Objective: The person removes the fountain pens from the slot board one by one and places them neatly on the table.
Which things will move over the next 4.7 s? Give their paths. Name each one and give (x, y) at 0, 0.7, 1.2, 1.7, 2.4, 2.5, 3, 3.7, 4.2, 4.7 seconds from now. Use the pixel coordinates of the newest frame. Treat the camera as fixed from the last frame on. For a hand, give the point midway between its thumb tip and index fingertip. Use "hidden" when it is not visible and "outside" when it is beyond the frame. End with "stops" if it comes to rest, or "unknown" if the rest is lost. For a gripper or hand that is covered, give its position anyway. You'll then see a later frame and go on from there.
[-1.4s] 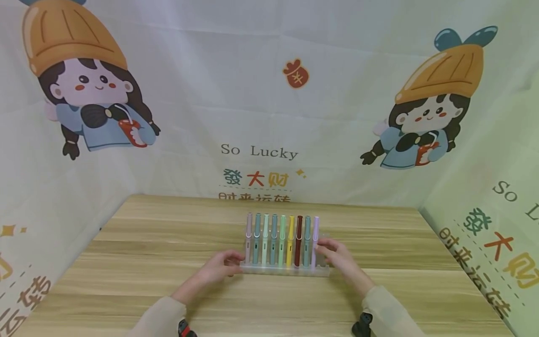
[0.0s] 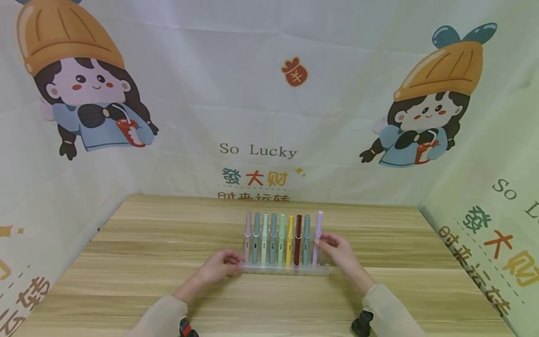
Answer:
lavender fountain pen: (318, 239) (332, 234) (346, 237) (351, 243) (351, 250) (351, 250) (348, 258) stops
right hand: (307, 234) (321, 225) (334, 229) (339, 233) (338, 238) (338, 238) (334, 244) stops

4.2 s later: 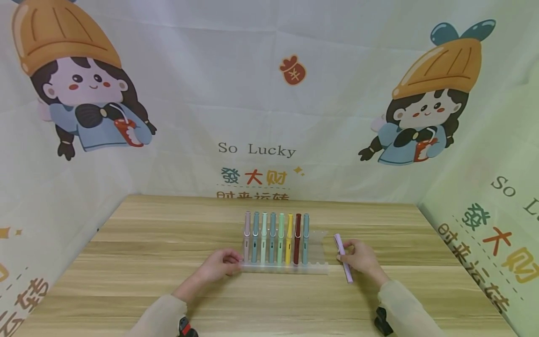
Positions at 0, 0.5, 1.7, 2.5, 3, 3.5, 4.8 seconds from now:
teal fountain pen: (306, 239) (306, 239) (306, 239) (306, 238) (306, 239) (308, 235) (338, 236)
right hand: (329, 246) (331, 245) (312, 241) (298, 240) (298, 240) (299, 234) (326, 232)

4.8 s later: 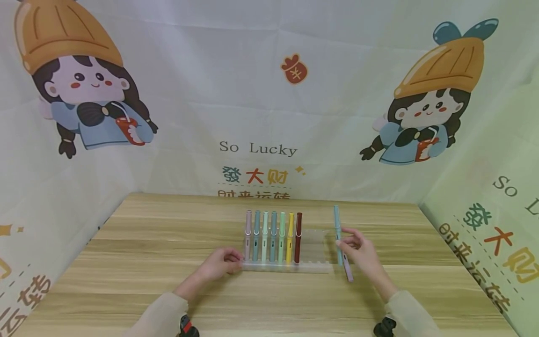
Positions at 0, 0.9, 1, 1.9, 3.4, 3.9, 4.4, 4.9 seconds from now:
teal fountain pen: (339, 235) (358, 241) (358, 244) (357, 258) (352, 257) stops
right hand: (327, 231) (346, 235) (347, 238) (343, 249) (339, 249) (342, 246) (334, 245) (317, 247)

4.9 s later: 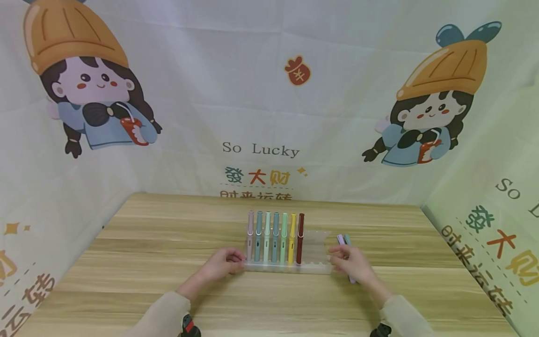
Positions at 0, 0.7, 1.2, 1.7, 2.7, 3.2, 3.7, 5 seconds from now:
dark red fountain pen: (301, 239) (301, 239) (300, 238) (300, 239) (305, 235) (316, 231) (327, 232) (362, 238)
right hand: (319, 248) (301, 241) (293, 238) (292, 237) (297, 231) (307, 227) (317, 227) (349, 233)

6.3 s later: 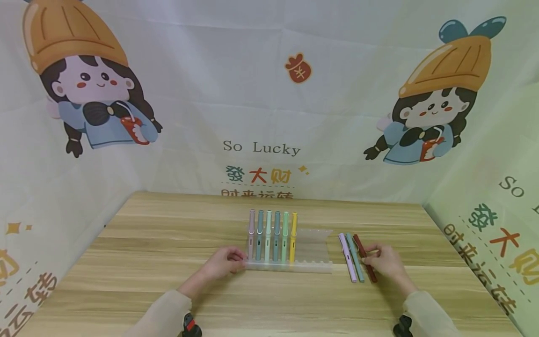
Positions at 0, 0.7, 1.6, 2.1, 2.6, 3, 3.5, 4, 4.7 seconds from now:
right hand: (352, 250) (350, 251) (348, 242) (334, 244) (319, 244) (305, 242) (294, 239) (288, 237) (286, 237)

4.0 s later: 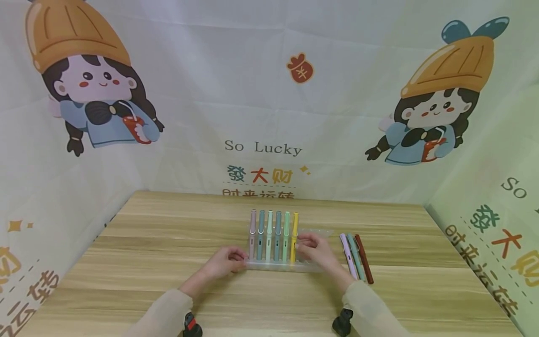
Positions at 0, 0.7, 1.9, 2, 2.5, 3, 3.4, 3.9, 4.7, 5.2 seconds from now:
yellow fountain pen: (295, 238) (294, 238) (306, 231) (309, 231) (325, 230) (342, 229) (355, 230) (369, 234) (378, 244) (377, 254)
right hand: (289, 237) (287, 237) (298, 227) (301, 227) (316, 225) (331, 225) (343, 227) (356, 229) (365, 237) (364, 246)

